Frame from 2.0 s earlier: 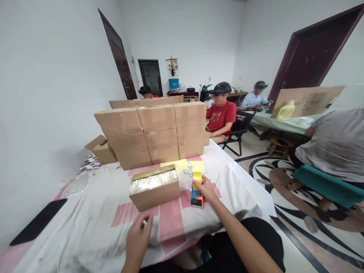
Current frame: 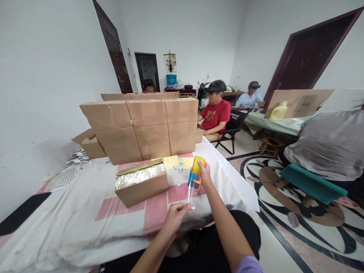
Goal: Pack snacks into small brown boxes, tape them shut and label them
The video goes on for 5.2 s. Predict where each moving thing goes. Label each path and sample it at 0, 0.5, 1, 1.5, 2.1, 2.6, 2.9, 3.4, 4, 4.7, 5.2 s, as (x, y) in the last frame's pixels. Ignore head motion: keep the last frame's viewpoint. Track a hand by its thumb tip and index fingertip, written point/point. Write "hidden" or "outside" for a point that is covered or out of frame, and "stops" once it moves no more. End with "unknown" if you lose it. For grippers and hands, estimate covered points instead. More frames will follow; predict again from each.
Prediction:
orange and blue tape dispenser: (196, 174) (181, 198) (186, 180) (187, 177) stops
strip of clear tape: (191, 196) (176, 218) (138, 206) (145, 192) (130, 172) (132, 177) hidden hidden hidden hidden hidden
left hand: (192, 202)/(193, 209) (173, 213)/(174, 222) (136, 209)/(136, 218) (139, 200)/(136, 217) (126, 176)/(123, 170) (124, 191)/(131, 182) (125, 192)/(131, 183) (127, 190)/(131, 183) (128, 190)/(130, 184) (171, 157)/(172, 156) (184, 157)/(183, 157)
right hand: (198, 160)/(196, 162) (191, 173)/(185, 186) (185, 165)/(184, 171) (151, 186)/(155, 189) (132, 166)/(133, 168) (134, 171)/(137, 168) (162, 152)/(167, 153) (181, 164)/(179, 163) (183, 158)/(183, 158) (183, 155)/(181, 156) (190, 152)/(187, 152)

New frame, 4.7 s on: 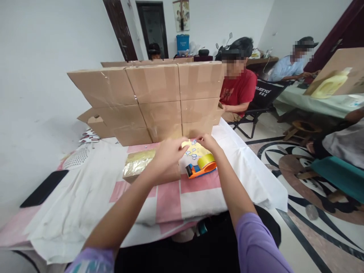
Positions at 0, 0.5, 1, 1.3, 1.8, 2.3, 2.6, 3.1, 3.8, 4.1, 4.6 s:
small brown cardboard box: (147, 167) (147, 167) (147, 167) (147, 167) (149, 168) (151, 173) stops
small white and blue label: (194, 142) (198, 140) (201, 136) (197, 137) (177, 151) (179, 172) (178, 175) (177, 176) (176, 175) (175, 174) (176, 170)
left hand: (186, 147)/(187, 144) (200, 144)/(198, 143) (195, 149)/(194, 145) (189, 140)/(186, 138) (144, 160)/(142, 153) (144, 166)/(147, 157) (144, 166)/(146, 157) (147, 166)/(147, 156) stops
right hand: (198, 141)/(196, 141) (206, 138)/(203, 137) (204, 137)/(201, 136) (199, 137)/(197, 138) (178, 149)/(179, 152) (179, 170)/(182, 175) (178, 174)/(180, 178) (177, 173)/(180, 179) (178, 187)/(174, 176) (179, 184)/(175, 171) (181, 183)/(175, 171)

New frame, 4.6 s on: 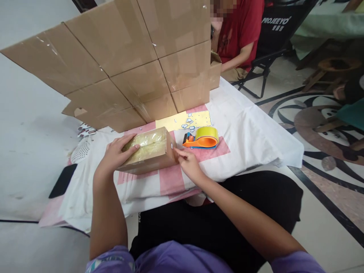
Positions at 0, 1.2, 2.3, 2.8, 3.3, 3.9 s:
small brown cardboard box: (147, 151) (142, 157) (240, 82) (227, 87) stops
small white and blue label: (172, 146) hidden hidden (232, 104) (230, 100) (230, 100)
right hand: (179, 157)/(171, 147) (168, 177)/(173, 132) (236, 93)/(266, 79) (221, 103)/(248, 92) (230, 102)/(240, 92) (139, 147)/(138, 136)

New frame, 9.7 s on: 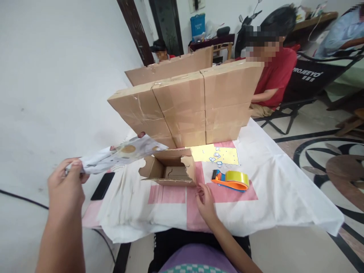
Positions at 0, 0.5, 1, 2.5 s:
white snack packet: (118, 155) (149, 163) (161, 162) (146, 160)
left hand: (83, 161)/(82, 162) (119, 159)/(120, 164) (135, 155)/(143, 150) (130, 154)/(132, 152)
right hand: (198, 194)/(198, 185) (187, 170)/(189, 148) (185, 156)/(186, 153) (180, 171)/(182, 172)

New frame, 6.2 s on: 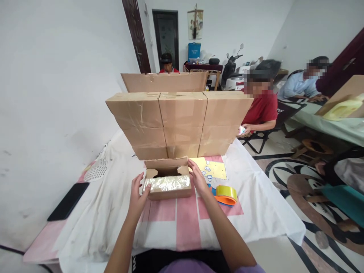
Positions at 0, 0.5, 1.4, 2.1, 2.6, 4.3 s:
orange and blue tape dispenser: (223, 195) (223, 195) (222, 204) (219, 210) (231, 205) (245, 224)
left hand: (148, 183)/(143, 172) (167, 185)/(168, 178) (174, 185)/(174, 179) (221, 226)/(219, 236) (217, 233)/(215, 242) unknown
right hand: (192, 167)/(188, 160) (201, 186)/(196, 183) (222, 199)/(218, 194) (232, 208)/(217, 202) (252, 200)/(233, 197) (266, 220)/(255, 224)

